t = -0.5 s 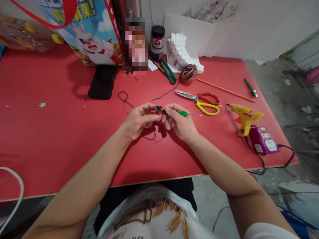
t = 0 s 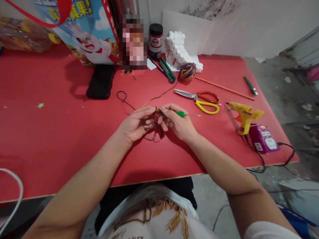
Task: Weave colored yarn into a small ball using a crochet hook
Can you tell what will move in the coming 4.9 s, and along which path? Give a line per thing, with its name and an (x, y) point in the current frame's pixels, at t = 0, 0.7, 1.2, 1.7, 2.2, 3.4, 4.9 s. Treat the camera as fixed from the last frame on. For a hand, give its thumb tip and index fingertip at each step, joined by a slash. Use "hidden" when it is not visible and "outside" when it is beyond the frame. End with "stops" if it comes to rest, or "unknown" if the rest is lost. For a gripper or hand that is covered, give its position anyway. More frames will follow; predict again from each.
left hand: (159, 111)/(158, 115) (158, 108)/(158, 114) (155, 100)/(157, 111) (158, 110)/(159, 112) stops

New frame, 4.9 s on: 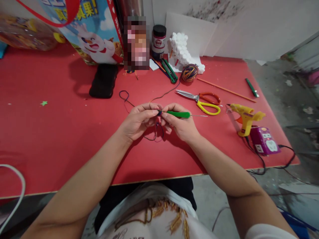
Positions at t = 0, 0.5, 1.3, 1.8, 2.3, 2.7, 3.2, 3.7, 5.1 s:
green-handled crochet hook: (180, 114) (181, 115) (183, 114) (183, 113) (173, 118) (175, 115) (175, 116) (190, 112) (183, 117)
small multicolored crocheted yarn piece: (159, 113) (160, 115) (162, 115) (161, 117) (160, 119) (163, 116) (163, 114) (166, 113) (160, 114)
left hand: (160, 112)/(159, 110) (162, 112)/(158, 117) (163, 116)/(162, 113) (163, 113)/(160, 116) (164, 113)/(158, 120) (162, 109)/(163, 118) (164, 114)/(161, 117) (163, 118)/(163, 117) (168, 118)/(159, 111)
right hand: (161, 112)/(164, 112) (162, 109)/(164, 115) (165, 110)/(166, 113) (167, 108)/(165, 114) (165, 104)/(165, 118) (170, 103)/(169, 114) (170, 108)/(166, 112) (177, 99)/(171, 106) (166, 114)/(163, 103)

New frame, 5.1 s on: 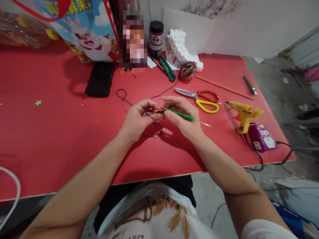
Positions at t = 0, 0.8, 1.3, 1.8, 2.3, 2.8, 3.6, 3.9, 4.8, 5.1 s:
small multicolored crocheted yarn piece: (159, 112) (168, 113) (162, 112) (160, 111) (163, 111) (161, 113) (159, 108) (158, 107) (161, 113) (163, 113)
left hand: (166, 116)/(158, 109) (159, 116)/(157, 103) (166, 114)/(165, 110) (166, 112)/(160, 108) (164, 110)/(160, 108) (163, 110)/(161, 113) (164, 115)/(161, 110) (163, 113)/(161, 112) (162, 111)/(160, 103) (165, 111)/(162, 103)
right hand: (165, 112)/(162, 100) (169, 109)/(165, 105) (166, 112)/(159, 109) (164, 111)/(160, 107) (166, 110)/(168, 104) (165, 111)/(166, 106) stops

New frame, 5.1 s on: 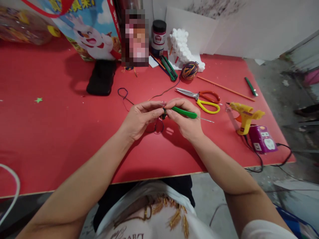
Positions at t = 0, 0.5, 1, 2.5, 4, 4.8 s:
green-handled crochet hook: (184, 112) (185, 112) (183, 113) (172, 122) (188, 113) (184, 113)
small multicolored crocheted yarn piece: (164, 113) (157, 110) (157, 112) (158, 113) (154, 115) (155, 111)
left hand: (166, 111)/(163, 103) (164, 116)/(162, 102) (163, 108)/(161, 101) (164, 108)/(156, 98) (159, 113)/(160, 103) (160, 106)/(153, 94)
right hand: (166, 111)/(167, 108) (172, 106)/(166, 104) (170, 107)/(165, 105) (162, 116)/(154, 109) (176, 110)/(171, 109) (172, 109)/(166, 104)

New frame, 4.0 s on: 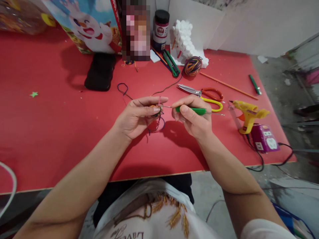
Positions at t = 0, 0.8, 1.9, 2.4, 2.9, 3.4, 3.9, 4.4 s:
green-handled crochet hook: (192, 110) (188, 111) (192, 115) (194, 117) (194, 116) (194, 117) (193, 110) (191, 106)
small multicolored crocheted yarn piece: (157, 112) (158, 108) (148, 110) (147, 112) (146, 113) (146, 113) (159, 114) (158, 110)
left hand: (161, 110)/(163, 99) (163, 103)/(156, 90) (152, 105)/(159, 96) (151, 106)/(161, 100) (151, 108)/(162, 104) (150, 109)/(161, 105) (166, 111)/(164, 101) (163, 100)/(165, 98)
right hand: (180, 107)/(174, 106) (175, 106)/(169, 101) (176, 112)/(169, 107) (175, 115)/(169, 111) (175, 115)/(169, 112) (175, 117)/(170, 115) (180, 106)/(174, 105) (183, 98)/(174, 102)

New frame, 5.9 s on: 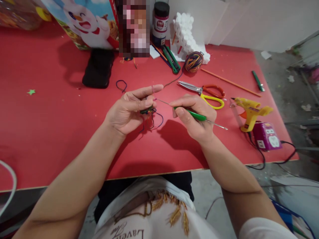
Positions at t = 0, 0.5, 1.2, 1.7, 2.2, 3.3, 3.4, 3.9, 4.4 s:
small multicolored crocheted yarn piece: (147, 110) (145, 113) (144, 112) (157, 114) (162, 110) (158, 104) stops
left hand: (156, 100)/(159, 87) (154, 106)/(160, 91) (152, 108)/(163, 96) (168, 110)/(166, 93) (172, 118)/(171, 91) (164, 106)/(161, 82) (163, 105)/(160, 81) (163, 104)/(159, 80) (160, 107)/(156, 78)
right hand: (175, 111)/(169, 106) (178, 116)/(171, 111) (178, 114)/(172, 111) (170, 112)/(166, 106) (170, 106)/(163, 102) (173, 108)/(171, 108) (174, 106)/(173, 107) (175, 107)/(173, 109) (170, 107)/(168, 109)

